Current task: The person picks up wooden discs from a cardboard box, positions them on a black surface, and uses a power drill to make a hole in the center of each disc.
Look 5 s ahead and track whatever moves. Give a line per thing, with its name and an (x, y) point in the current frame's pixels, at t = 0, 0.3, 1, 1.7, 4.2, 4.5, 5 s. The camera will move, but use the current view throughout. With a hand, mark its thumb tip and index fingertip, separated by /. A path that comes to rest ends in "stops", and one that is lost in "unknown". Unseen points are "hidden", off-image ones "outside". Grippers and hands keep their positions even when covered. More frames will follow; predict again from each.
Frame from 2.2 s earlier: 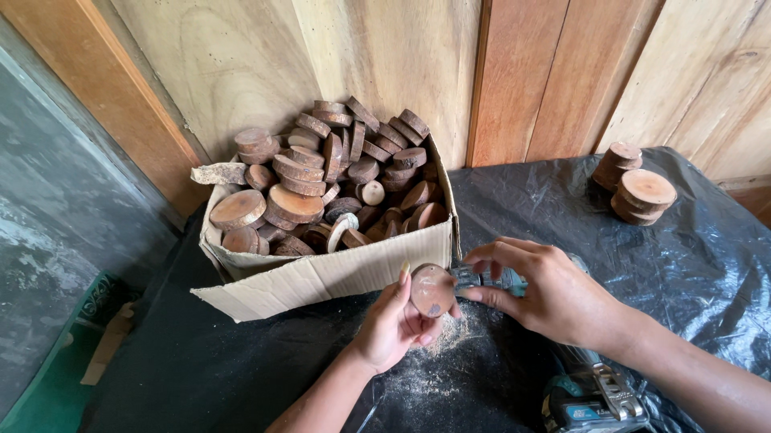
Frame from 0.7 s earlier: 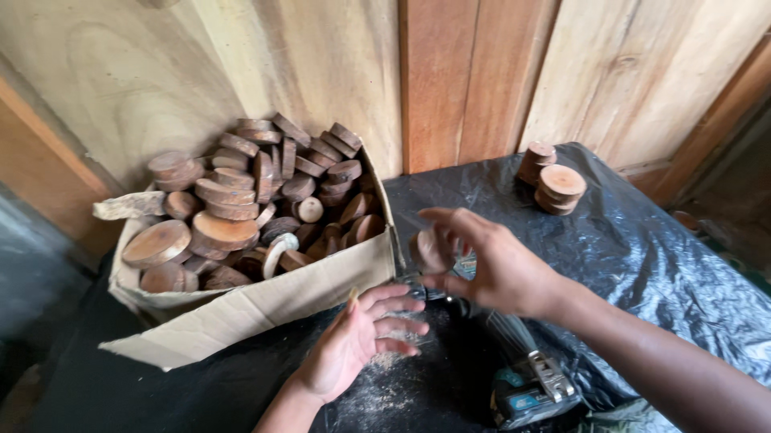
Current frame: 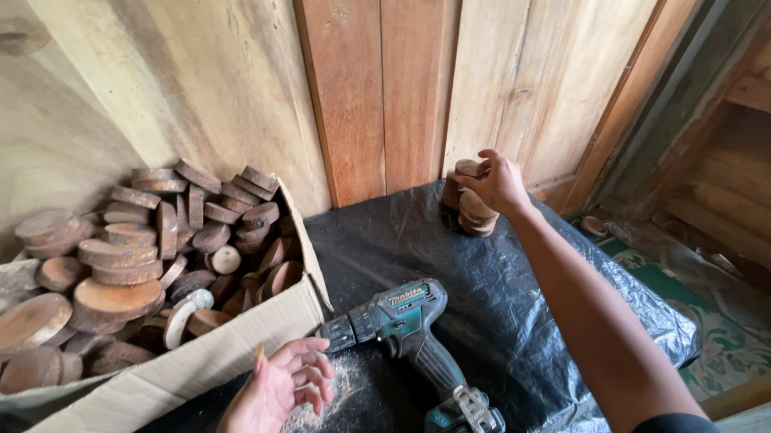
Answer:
left hand: (259, 360)/(326, 347) (265, 363)/(327, 345) (249, 351)/(323, 340) (247, 353)/(292, 346) (240, 265)/(223, 283) (226, 297)/(240, 283) (214, 320)/(218, 271)
right hand: (455, 179)/(480, 154) (450, 179)/(471, 154) (455, 167)/(478, 136) (418, 361)/(478, 377) unknown

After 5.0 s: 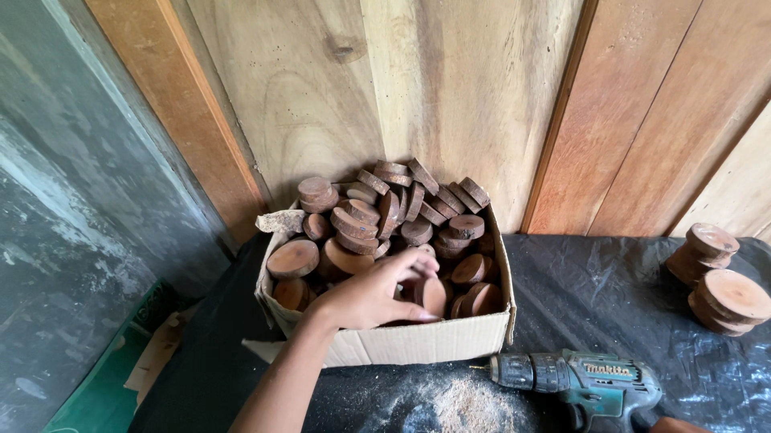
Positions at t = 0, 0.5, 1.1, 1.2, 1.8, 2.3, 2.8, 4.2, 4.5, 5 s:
small reddish wooden disc: (430, 296) (446, 327) (455, 407) (464, 409) (478, 411) (470, 385) (480, 389) (480, 395) stops
teal Makita cordless drill: (598, 397) (598, 397) (607, 417) (608, 418) (616, 417) outside outside outside stops
left hand: (428, 319)/(437, 274) (461, 367)/(450, 301) outside/(466, 383) outside/(477, 386) (462, 395)/(491, 379) (455, 370)/(493, 361) (459, 364)/(507, 372) (461, 374)/(500, 403) stops

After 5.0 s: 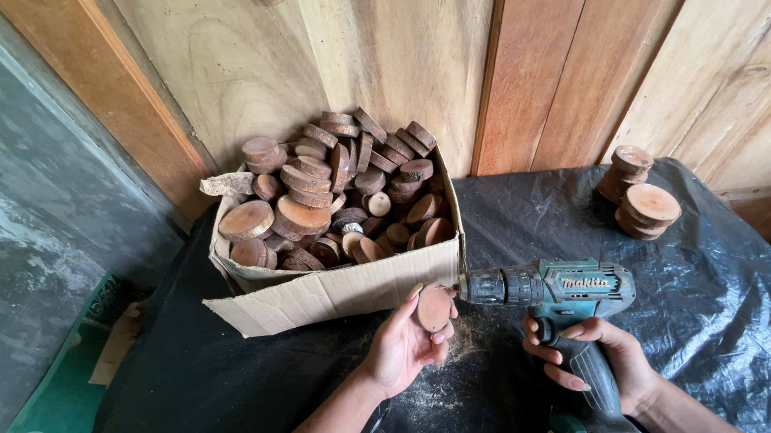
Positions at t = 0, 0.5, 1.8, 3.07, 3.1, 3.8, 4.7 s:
left hand: (416, 290)/(455, 308) (407, 288)/(454, 318) (421, 296)/(444, 302) (427, 298)/(453, 308) (427, 298)/(454, 309) (431, 304)/(447, 295) (434, 305)/(448, 305)

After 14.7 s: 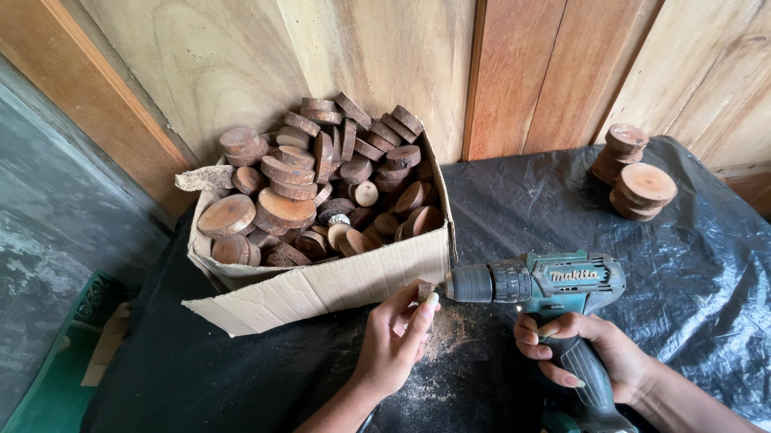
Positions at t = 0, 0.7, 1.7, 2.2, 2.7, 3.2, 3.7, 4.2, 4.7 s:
small reddish wooden disc: (425, 303) (426, 303) (429, 305) (430, 304) (430, 297) (417, 294) (392, 296) (388, 297) (417, 325)
teal Makita cordless drill: (563, 310) (562, 312) (561, 312) (560, 313) (567, 310) (580, 308) (569, 307) (561, 307) (548, 306)
left hand: (432, 304)/(437, 318) (432, 305)/(438, 316) (431, 303)/(441, 317) (436, 306)/(442, 316) (431, 298)/(446, 299) (403, 288)/(435, 280) (356, 270)/(423, 287) (354, 271)/(420, 283) (458, 343)/(429, 287)
right hand: (547, 334)/(534, 337) (546, 335)/(535, 338) (545, 335)/(532, 337) (544, 336)/(530, 339) (553, 332)/(533, 331) (565, 326)/(542, 327) (562, 322)/(533, 323) (553, 320)/(522, 324) (539, 321)/(518, 333)

